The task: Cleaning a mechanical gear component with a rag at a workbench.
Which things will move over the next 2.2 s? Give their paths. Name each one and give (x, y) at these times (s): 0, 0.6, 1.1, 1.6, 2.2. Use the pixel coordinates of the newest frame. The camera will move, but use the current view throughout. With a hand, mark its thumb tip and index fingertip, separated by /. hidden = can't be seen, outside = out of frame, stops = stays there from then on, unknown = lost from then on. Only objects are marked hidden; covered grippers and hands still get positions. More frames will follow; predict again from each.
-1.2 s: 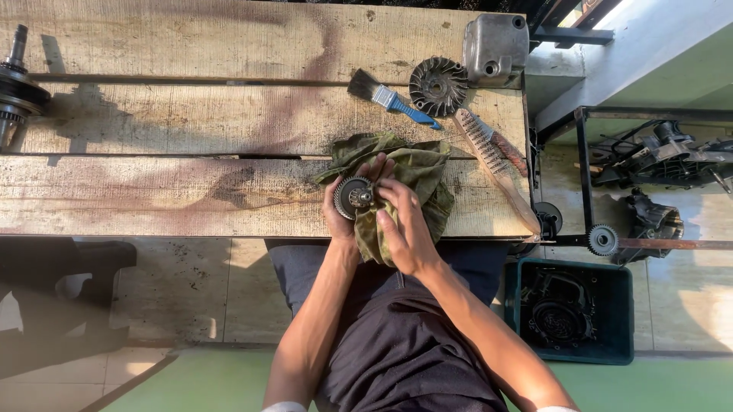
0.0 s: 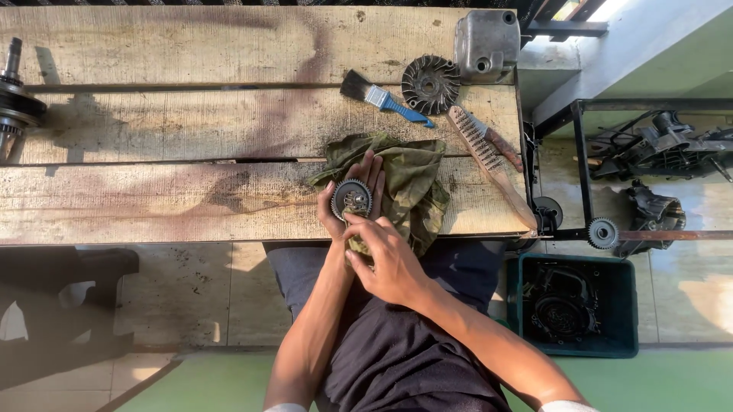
small toothed metal gear: (352, 200) (358, 198) (359, 197) (384, 194) (401, 193)
left hand: (331, 184)/(353, 162) (339, 185)/(361, 166) (334, 183)/(364, 160) (415, 224)/(399, 172) (416, 213)/(403, 159)
right hand: (351, 251)/(343, 237) (348, 256)/(340, 218) (361, 234)/(373, 194) (400, 187)/(399, 174) (423, 200)/(422, 188)

